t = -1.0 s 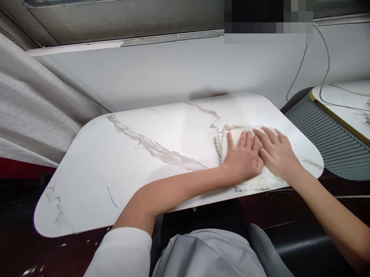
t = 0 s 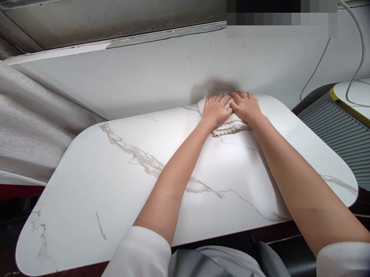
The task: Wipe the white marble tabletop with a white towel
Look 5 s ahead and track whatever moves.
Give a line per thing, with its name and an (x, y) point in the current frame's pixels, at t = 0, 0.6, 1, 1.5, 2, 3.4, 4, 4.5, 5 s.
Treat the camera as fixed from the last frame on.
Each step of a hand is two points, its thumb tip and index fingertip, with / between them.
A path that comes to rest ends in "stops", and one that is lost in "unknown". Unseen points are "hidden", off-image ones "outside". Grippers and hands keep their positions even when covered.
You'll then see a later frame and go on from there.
white towel: (227, 115) (225, 114) (222, 125) (237, 174) (222, 200) (187, 124) (184, 167) (172, 217) (151, 197)
left hand: (229, 106)/(230, 98) (226, 105)/(227, 97) (224, 119)/(221, 107) (244, 171)/(240, 149) (225, 199)/(223, 170) (181, 118)/(183, 108) (180, 164)/(182, 146) (170, 215)/(177, 185) (145, 190)/(147, 164)
right hand: (231, 102)/(228, 94) (229, 101)/(226, 94) (226, 113)/(221, 104) (245, 159)/(239, 141) (224, 183)/(219, 158) (184, 112)/(185, 104) (182, 157)/(183, 138) (172, 209)/(173, 177) (149, 186)/(149, 163)

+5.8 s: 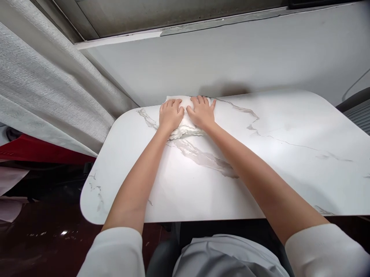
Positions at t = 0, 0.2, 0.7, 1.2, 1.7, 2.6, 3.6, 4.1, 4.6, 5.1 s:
white towel: (184, 118) (184, 115) (175, 113) (167, 134) (148, 187) (147, 141) (143, 118) (135, 125) (129, 144) (121, 174)
left hand: (179, 107)/(182, 101) (179, 104)/(182, 98) (171, 103)/(173, 98) (164, 122)/(168, 115) (141, 175)/(146, 158) (142, 128)/(145, 119) (138, 108)/(139, 103) (130, 114)/(132, 108) (123, 132)/(124, 124) (115, 157)/(116, 144)
right hand: (189, 106)/(190, 101) (188, 102)/(189, 99) (178, 103)/(179, 97) (169, 128)/(171, 114) (145, 195)/(147, 164) (145, 144)/(147, 126) (141, 116)/(144, 106) (132, 129)/(136, 114) (125, 152)/(129, 132) (116, 188)/(121, 158)

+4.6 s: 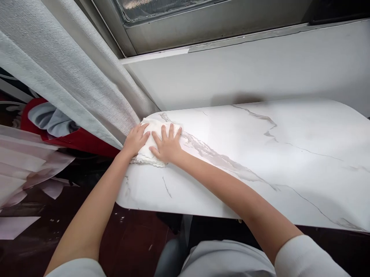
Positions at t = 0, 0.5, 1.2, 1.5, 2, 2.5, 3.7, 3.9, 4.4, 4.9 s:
white towel: (151, 142) (144, 168) (139, 193) (136, 196) (142, 185) (154, 152) (175, 124) (178, 124) (168, 159) (173, 195)
left hand: (148, 132)/(148, 124) (141, 152)/(141, 142) (128, 177)/(131, 162) (125, 180)/(128, 165) (132, 171)/(134, 157) (147, 140)/(148, 132) (171, 111)/(171, 106) (173, 114)/(172, 108) (165, 147)/(168, 135) (165, 182)/(166, 164)
right hand: (150, 148)/(154, 132) (141, 178)/(146, 153) (131, 222)/(131, 186) (128, 222)/(128, 186) (131, 181)/(139, 158) (152, 141)/(156, 131) (175, 111)/(178, 109) (177, 114)/(180, 110) (169, 147)/(171, 135) (169, 186)/(168, 165)

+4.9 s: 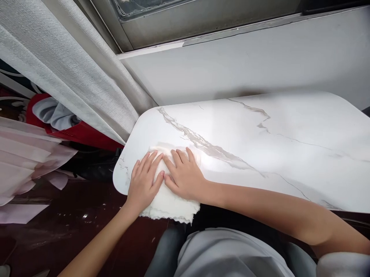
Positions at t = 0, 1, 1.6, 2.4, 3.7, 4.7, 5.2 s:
white towel: (168, 183) (190, 135) (194, 113) (214, 114) (233, 175) (245, 126) (250, 111)
left hand: (161, 171)/(162, 155) (183, 123)/(185, 117) (187, 103)/(189, 100) (207, 105)/(206, 100) (224, 164)/(221, 147) (242, 117)/(239, 107) (248, 102)/(244, 95)
right hand: (164, 175)/(164, 156) (187, 126)/(189, 118) (194, 104)/(191, 101) (215, 105)/(210, 101) (229, 162)/(222, 147) (248, 115)/(238, 109) (253, 101)/(243, 97)

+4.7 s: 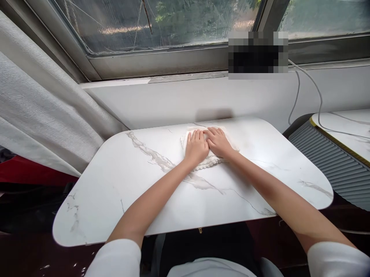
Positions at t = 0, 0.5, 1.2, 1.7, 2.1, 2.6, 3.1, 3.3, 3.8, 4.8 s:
white towel: (208, 148) (212, 134) (229, 155) (252, 191) (284, 184) (263, 152) (252, 143) stops
left hand: (204, 141)/(202, 132) (209, 127)/(206, 121) (227, 149)/(221, 137) (255, 187)/(247, 167) (282, 177)/(273, 159) (261, 141)/(254, 132) (248, 134)/(243, 127) (248, 135)/(242, 127) stops
right hand: (209, 138)/(202, 133) (213, 126)/(206, 122) (229, 145)/(222, 138) (255, 179)/(242, 165) (282, 171)/(266, 158) (256, 119)/(249, 113) (243, 73)/(249, 50) stops

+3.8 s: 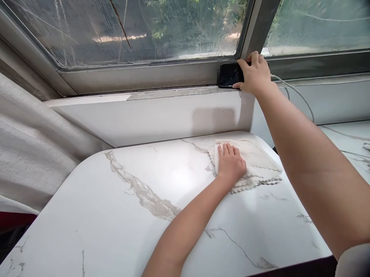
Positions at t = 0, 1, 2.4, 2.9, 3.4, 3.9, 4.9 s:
right hand: (231, 85)/(237, 63) (230, 86)/(237, 64) (236, 85)/(232, 77) (244, 77)/(239, 73) (246, 81)/(241, 77) (255, 73)/(251, 68) (238, 146)/(229, 141)

